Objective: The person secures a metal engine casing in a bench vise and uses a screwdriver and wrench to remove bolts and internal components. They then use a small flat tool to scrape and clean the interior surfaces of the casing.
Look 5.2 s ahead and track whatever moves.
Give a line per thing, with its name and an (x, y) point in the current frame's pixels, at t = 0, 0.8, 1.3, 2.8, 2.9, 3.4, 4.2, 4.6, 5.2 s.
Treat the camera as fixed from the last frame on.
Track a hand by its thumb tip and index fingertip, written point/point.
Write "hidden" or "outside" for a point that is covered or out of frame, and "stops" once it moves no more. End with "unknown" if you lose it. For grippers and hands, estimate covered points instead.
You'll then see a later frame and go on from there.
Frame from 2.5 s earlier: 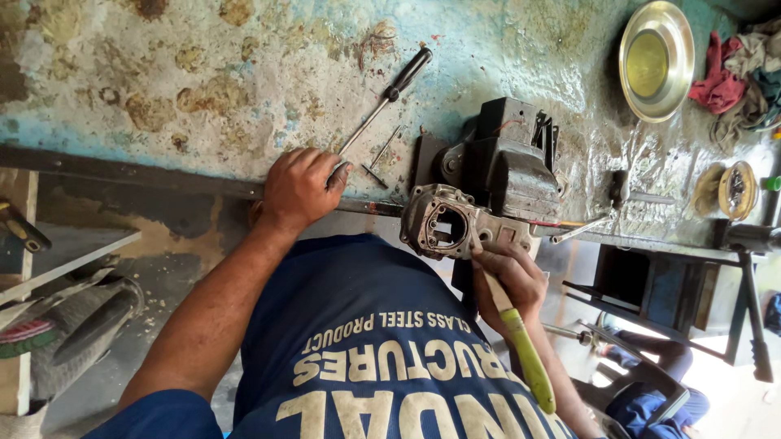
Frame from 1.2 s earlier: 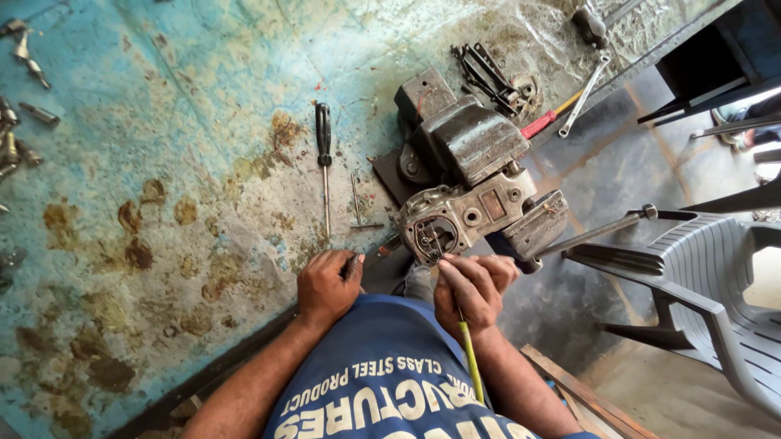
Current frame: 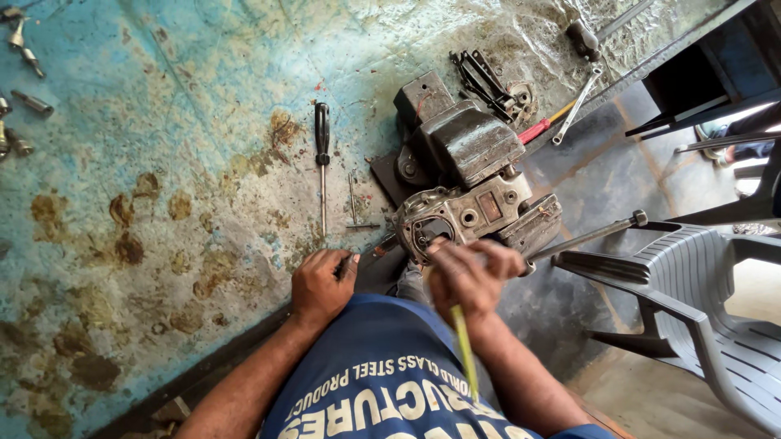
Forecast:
green-handled knife: (459, 317) (469, 281) (467, 313) (506, 262) (499, 241) (489, 207) (498, 204) (583, 232) (597, 296)
small dark metal rod: (343, 266) (347, 265) (350, 264) (351, 261) (351, 261) (353, 258) (355, 258) (373, 256) hidden
left hand: (355, 259)/(348, 258) (358, 256)/(350, 254) (359, 256)/(351, 253) (361, 253)/(353, 249) (361, 253)/(354, 250) (361, 251)/(355, 249) (363, 250)/(356, 249) (389, 253)/(383, 239) (410, 244)/(415, 231)
right hand: (433, 259)/(430, 246) (440, 240)/(434, 228) (438, 256)/(429, 248) (463, 247)/(455, 245) (450, 233)/(445, 234) (443, 204)/(437, 204) (454, 206)/(443, 204) (521, 214)/(516, 208) (542, 262)/(540, 252)

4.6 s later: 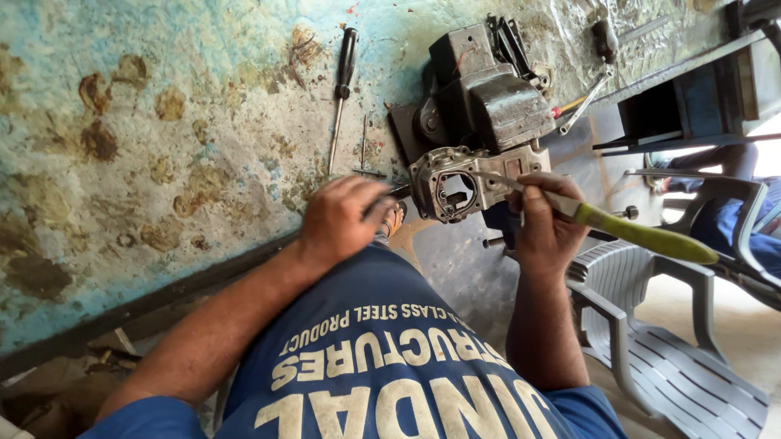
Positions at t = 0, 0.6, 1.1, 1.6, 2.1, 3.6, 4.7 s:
green-handled knife: (588, 215) (581, 276) (565, 270) (523, 300) (505, 302) (552, 280) (544, 299)
left hand: (390, 205)/(387, 190) (419, 199)/(426, 186) (425, 222)/(424, 203) (422, 268)/(433, 246) (424, 250)/(426, 228) (429, 234)/(439, 207) (433, 218)/(433, 210)
right hand: (534, 189)/(530, 182) (538, 238)/(537, 229) (517, 231)/(518, 224) (481, 245)/(480, 238) (477, 242)/(468, 235) (498, 237)/(484, 233) (499, 246)/(492, 236)

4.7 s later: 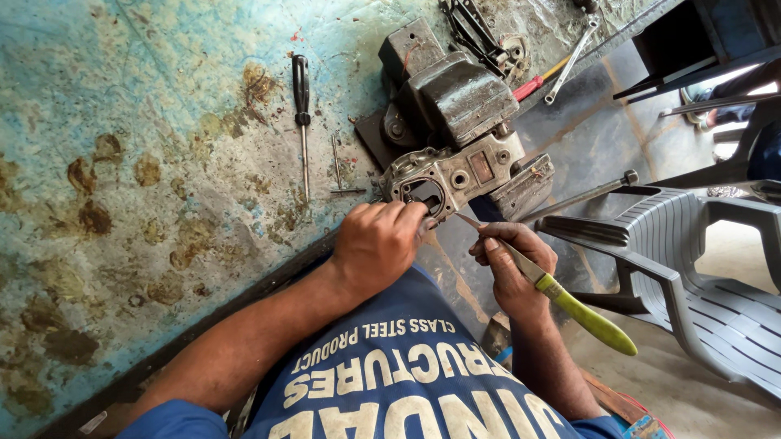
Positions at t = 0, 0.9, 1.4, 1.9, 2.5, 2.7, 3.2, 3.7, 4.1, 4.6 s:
green-handled knife: (548, 287) (595, 267) (569, 223) (562, 222) (560, 223) (561, 222) (566, 224) (577, 231) (570, 214) (482, 195)
left hand: (417, 223)/(415, 215) (422, 233)/(415, 223) (418, 234)/(408, 216) (416, 229)/(408, 219) (441, 209)/(426, 198) (435, 188)/(425, 191) (413, 175)/(421, 166) (378, 183)/(356, 171) (408, 192)/(395, 167) (424, 216)/(394, 164)
right hand: (490, 238)/(484, 229) (543, 215)/(540, 206) (524, 168)/(524, 163) (518, 171)/(517, 168) (516, 175)/(513, 164) (517, 176)/(515, 164) (521, 177)/(519, 168) (519, 191)/(526, 178) (491, 201)/(493, 193) (432, 211)/(429, 203)

